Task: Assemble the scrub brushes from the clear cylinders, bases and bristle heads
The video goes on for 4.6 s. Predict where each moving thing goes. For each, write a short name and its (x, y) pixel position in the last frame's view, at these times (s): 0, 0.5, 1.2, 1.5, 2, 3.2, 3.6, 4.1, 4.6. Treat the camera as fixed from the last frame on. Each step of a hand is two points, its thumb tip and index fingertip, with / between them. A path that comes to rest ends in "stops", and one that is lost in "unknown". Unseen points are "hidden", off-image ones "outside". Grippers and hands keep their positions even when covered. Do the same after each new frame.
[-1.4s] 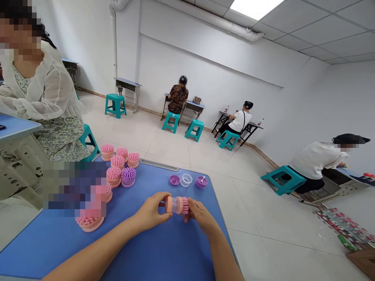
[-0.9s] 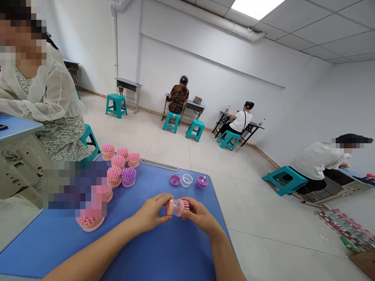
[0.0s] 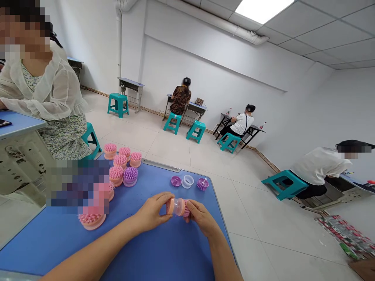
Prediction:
pink bristle head: (185, 208) (184, 209) (185, 208) (183, 206) (181, 211) (185, 217) (187, 215) (190, 221) (192, 227)
clear cylinder: (179, 207) (179, 208) (177, 207) (175, 205) (173, 207) (176, 195) (179, 195) (177, 203) (176, 231)
peach base: (171, 206) (172, 208) (169, 205) (167, 202) (165, 207) (169, 196) (172, 199) (165, 198) (166, 215)
left hand: (168, 214)/(176, 198) (169, 213)/(178, 201) (175, 209)/(173, 207) (173, 203)/(171, 207) (173, 197)/(171, 209) (175, 201)/(171, 191) (173, 194)/(173, 190) (167, 193)/(170, 194) (178, 227)/(181, 226)
right hand: (186, 201)/(180, 207) (186, 199)/(180, 213) (184, 217)/(180, 194) (182, 216)/(180, 193) (178, 219)/(176, 202) (184, 226)/(177, 205) (187, 225)/(178, 203) (190, 233)/(181, 210) (194, 234)/(180, 221)

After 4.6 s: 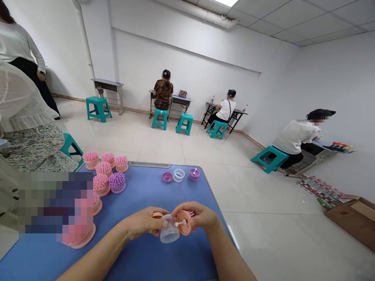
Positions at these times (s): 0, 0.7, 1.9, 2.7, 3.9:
pink bristle head: (184, 222) (178, 201) (176, 204) (175, 203) (174, 201)
clear cylinder: (169, 229) (163, 199) (166, 203) (166, 202) (164, 201)
peach base: (157, 215) (151, 202) stops
left hand: (170, 225)/(175, 222) (164, 200)/(162, 193) (168, 210)/(166, 196) (166, 211)/(165, 194) (165, 209)/(164, 192)
right hand: (186, 228)/(173, 218) (173, 210)/(171, 191) (177, 199)/(171, 191) (175, 199)/(171, 200) (174, 203)/(172, 191)

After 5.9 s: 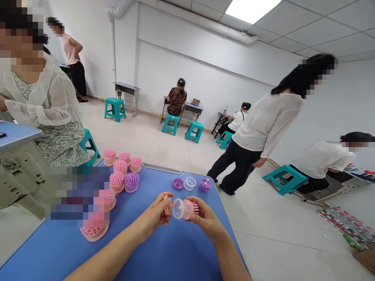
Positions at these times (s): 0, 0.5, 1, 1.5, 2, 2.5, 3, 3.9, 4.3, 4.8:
pink bristle head: (191, 209) (190, 211) (189, 211) (188, 212) (189, 213) (191, 212) (198, 214) stops
peach base: (167, 208) (170, 206) (169, 206) (170, 208) (173, 212) (173, 208) (175, 207) stops
left hand: (172, 195)/(175, 197) (175, 198)/(178, 199) (177, 201)/(178, 201) (179, 205)/(177, 203) (181, 225)/(180, 204) (182, 221)/(181, 201) (183, 219)/(182, 199) stops
right hand: (191, 216)/(186, 200) (188, 219)/(185, 203) (188, 220)/(185, 202) (185, 222)/(183, 204) (184, 222)/(182, 205) (186, 223)/(185, 203) (192, 224)/(191, 202) stops

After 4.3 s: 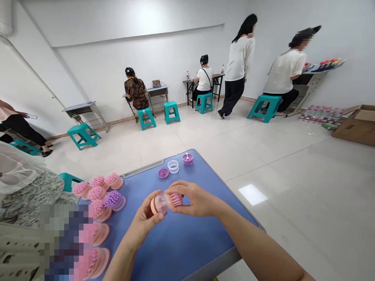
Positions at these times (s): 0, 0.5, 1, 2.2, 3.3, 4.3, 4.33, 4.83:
pink bristle head: (174, 200) (175, 201) (175, 201) (173, 201) (173, 202) (170, 202) (170, 203) (164, 196)
peach base: (154, 205) (154, 206) (155, 206) (157, 205) (161, 210) (162, 208) (163, 209) (161, 204)
left hand: (163, 212)/(161, 192) (163, 212)/(161, 193) (164, 212)/(162, 192) (162, 204)/(167, 198) (169, 218)/(166, 199) (166, 211)/(167, 207) (166, 212)/(166, 206) (151, 197)/(161, 199)
right hand: (174, 211)/(164, 195) (174, 211)/(165, 195) (175, 211)/(165, 195) (171, 213)/(163, 199) (172, 214)/(165, 198) (163, 206)/(165, 203) (163, 206)/(165, 203) (156, 202)/(162, 188)

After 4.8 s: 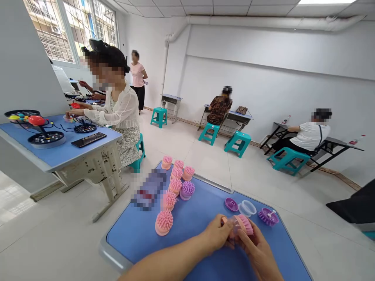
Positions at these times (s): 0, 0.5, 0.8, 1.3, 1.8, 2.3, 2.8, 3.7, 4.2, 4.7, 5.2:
pink bristle head: (244, 226) (210, 178) (203, 177) stops
clear cylinder: (235, 227) (206, 182) (200, 182) stops
peach base: (229, 227) (203, 184) (198, 184) (201, 184) stops
purple bristle head: (268, 216) (268, 216) (268, 216) (268, 216) (270, 213) (281, 216) (277, 214) (254, 221) (248, 228) (248, 231) (245, 238)
clear cylinder: (247, 208) (247, 208) (247, 208) (247, 208) (247, 208) (247, 208) (248, 202) (232, 216) (226, 220) (226, 221) (228, 231)
left hand: (237, 217)/(234, 224) (223, 211)/(223, 213) (226, 213)/(224, 209) (228, 212)/(225, 210) (236, 225)/(234, 223) (240, 230)/(238, 226) (257, 214)/(248, 196) (247, 233)/(240, 207) (235, 229)/(232, 212) (235, 232)/(236, 213) (239, 245)/(243, 224)
right hand: (239, 226)/(239, 216) (206, 181)/(210, 171) (200, 183)/(201, 169) (266, 194)/(262, 190) (269, 214)/(280, 206) (279, 214)/(287, 208) (277, 213)/(284, 207) (264, 233)/(266, 217) (251, 239)/(253, 220) (251, 243)/(254, 220) (248, 250)/(245, 224)

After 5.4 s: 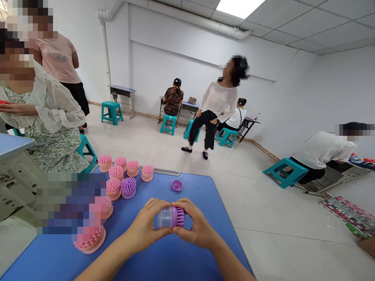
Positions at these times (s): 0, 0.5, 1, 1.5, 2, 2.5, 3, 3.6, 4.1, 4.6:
purple bristle head: (178, 217) (177, 216) (175, 215) (175, 216) (176, 220) (176, 216) (182, 214) (199, 193) (194, 202) (189, 204)
clear cylinder: (165, 218) (165, 219) (164, 218) (164, 219) (165, 220) (164, 218) (173, 217) (196, 182) (186, 196) (178, 206)
purple base: (176, 186) (176, 186) (176, 186) (176, 186) (176, 186) (176, 186) (176, 186) (178, 185) (172, 198) (169, 208)
left hand: (170, 227)/(174, 207) (168, 229)/(174, 208) (170, 233)/(172, 209) (170, 233)/(172, 209) (170, 233)/(173, 209) (169, 228)/(173, 208) (174, 222)/(179, 202) (182, 190)/(177, 182) (176, 206)/(175, 190) (175, 217)/(173, 195)
right hand: (175, 229)/(170, 206) (176, 221)/(171, 203) (177, 221)/(171, 206) (174, 219)/(170, 212) (176, 208)/(174, 221) (172, 221)/(171, 213) (175, 210)/(176, 209) (203, 187)/(200, 185) (194, 201)/(190, 191) (187, 211)/(184, 196)

